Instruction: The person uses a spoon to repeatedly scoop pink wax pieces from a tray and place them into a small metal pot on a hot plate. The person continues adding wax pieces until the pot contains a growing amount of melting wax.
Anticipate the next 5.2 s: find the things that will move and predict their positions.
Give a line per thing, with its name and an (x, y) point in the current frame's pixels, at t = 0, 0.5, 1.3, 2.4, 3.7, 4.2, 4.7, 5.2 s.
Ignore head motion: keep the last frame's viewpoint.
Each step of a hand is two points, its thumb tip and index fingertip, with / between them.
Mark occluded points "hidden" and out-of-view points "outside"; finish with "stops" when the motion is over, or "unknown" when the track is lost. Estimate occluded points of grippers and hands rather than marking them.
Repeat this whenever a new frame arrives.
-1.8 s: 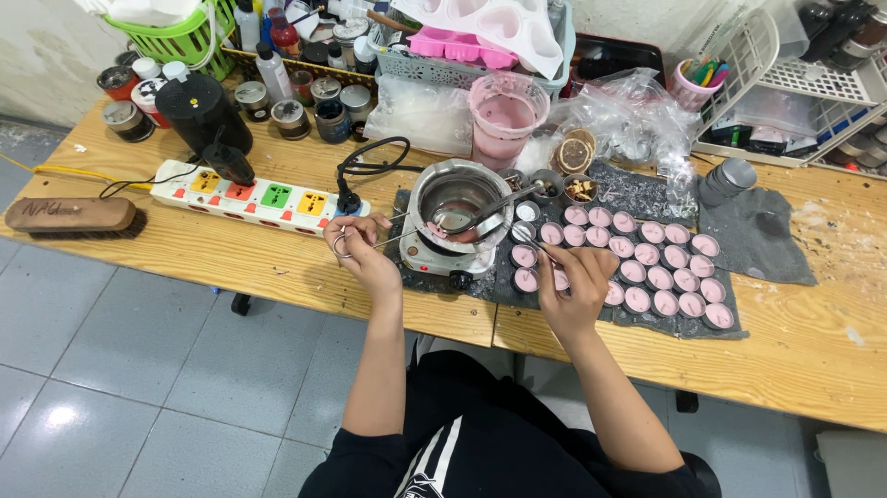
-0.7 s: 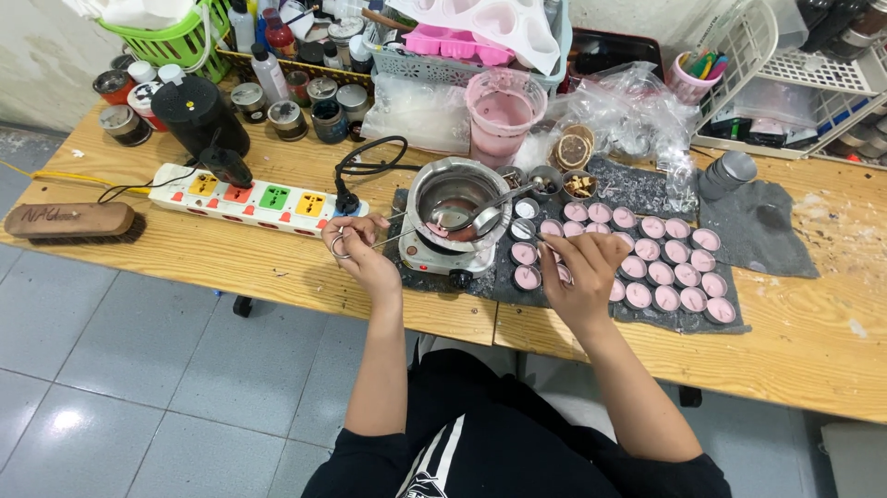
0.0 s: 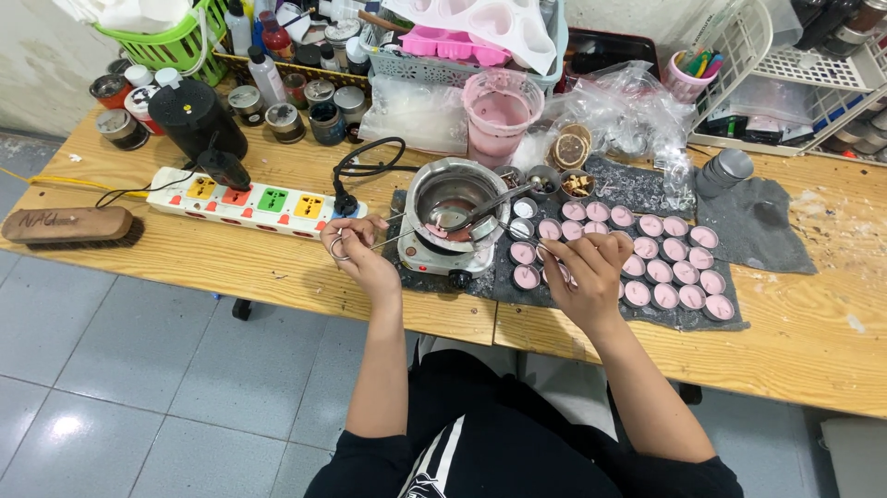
metal tweezers: (525, 239) (529, 239) (526, 170) (646, 162) (593, 220) (583, 231) hidden hidden
empty metal tealight cup: (484, 227) (489, 228) (492, 167) (611, 176) hidden hidden hidden hidden
right hand: (543, 251)/(545, 242) (549, 250)/(551, 242) (541, 178)/(544, 180) (654, 168)/(660, 168) (596, 234)/(605, 233) (587, 242)/(598, 246) (561, 233)/(577, 223) (504, 209)/(496, 197)

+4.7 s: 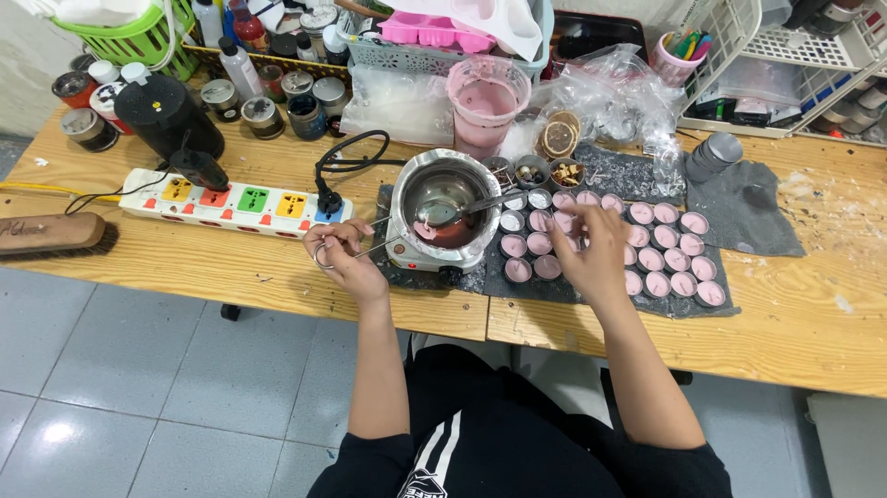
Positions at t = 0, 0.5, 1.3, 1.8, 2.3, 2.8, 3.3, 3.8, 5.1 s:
metal spoon: (478, 206) (472, 195) (463, 213) (460, 218) (470, 209) (479, 216) stops
metal tweezers: hidden hidden hidden hidden hidden hidden hidden (558, 235) (550, 174)
pink tealight candle: (514, 245) (514, 245) (514, 245) (514, 245) (514, 245) (514, 245) (514, 245) (514, 245) (502, 177)
right hand: (548, 228)/(564, 217) (489, 206)/(480, 194) (481, 227)/(472, 216) (474, 230)/(467, 219) (484, 223)/(477, 213) (496, 221)/(489, 212) (500, 206)/(495, 196) (556, 249)/(574, 255) (579, 183)/(583, 180)

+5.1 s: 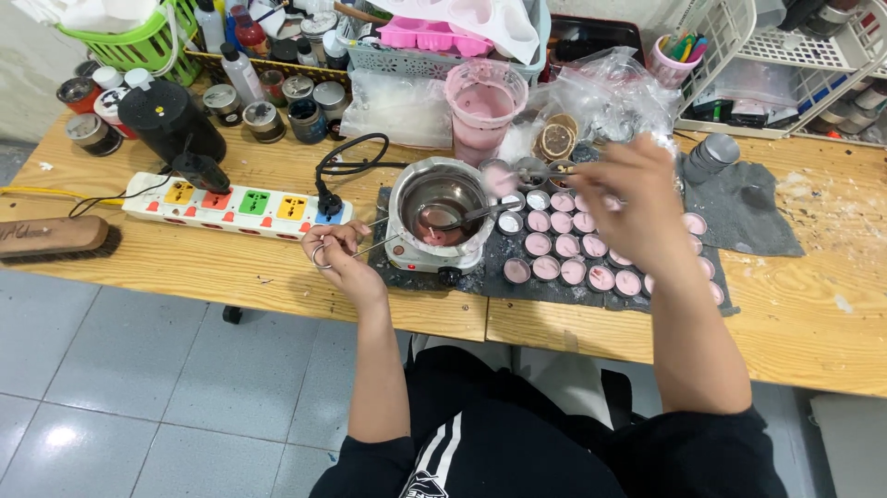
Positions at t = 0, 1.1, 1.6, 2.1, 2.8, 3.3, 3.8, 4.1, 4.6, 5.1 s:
metal spoon: (475, 213) (475, 213) (475, 213) (475, 213) (491, 198) (485, 226) (482, 201) (481, 199) (465, 193) (472, 191)
metal tweezers: (543, 173) (547, 222) (542, 233) (531, 258) stops
pink tealight candle: (498, 177) (435, 207) (435, 207) (435, 207) (438, 225) (435, 210) (441, 215) (443, 218) (433, 220) (435, 216)
right hand: (573, 181)/(577, 179) (548, 238)/(551, 222) (532, 237)/(540, 229) (560, 222)/(562, 200) (508, 202)/(506, 192) (506, 213)/(503, 214) (525, 185)/(511, 189) (499, 200)/(498, 196) (464, 192)/(474, 191) (502, 153)/(503, 169)

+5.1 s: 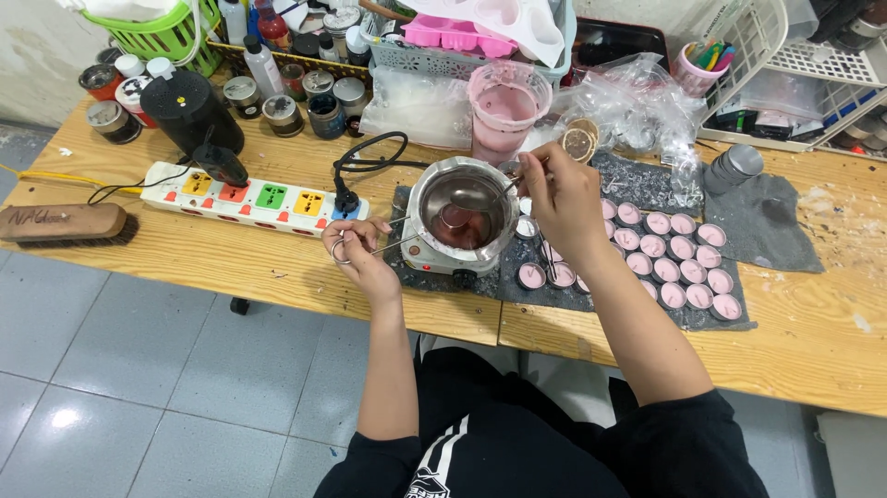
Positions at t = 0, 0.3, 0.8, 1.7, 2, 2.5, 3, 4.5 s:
metal spoon: (492, 194) (484, 201) (477, 210) (483, 215) (488, 215) (482, 205) (480, 205) (511, 199)
right hand: (528, 157)/(528, 173) (493, 203)/(500, 200) (492, 227)/(486, 215) (496, 220)/(491, 211) (502, 219)/(497, 211) (499, 212)/(498, 202) (500, 219)/(494, 210) (521, 203)/(525, 201)

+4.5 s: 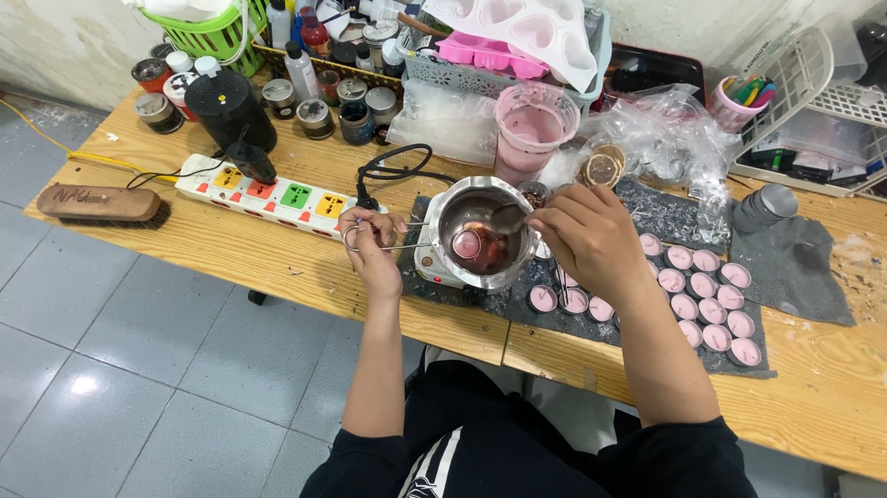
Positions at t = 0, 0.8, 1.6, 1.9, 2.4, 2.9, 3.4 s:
metal spoon: (523, 217) (506, 216) (506, 217) (511, 214) (513, 234) stops
right hand: (531, 222)/(536, 220) (510, 227)/(518, 222) (511, 234)/(519, 226) (515, 226)/(520, 218) (542, 200)/(532, 212) (559, 204)/(538, 215) (543, 227)/(531, 225)

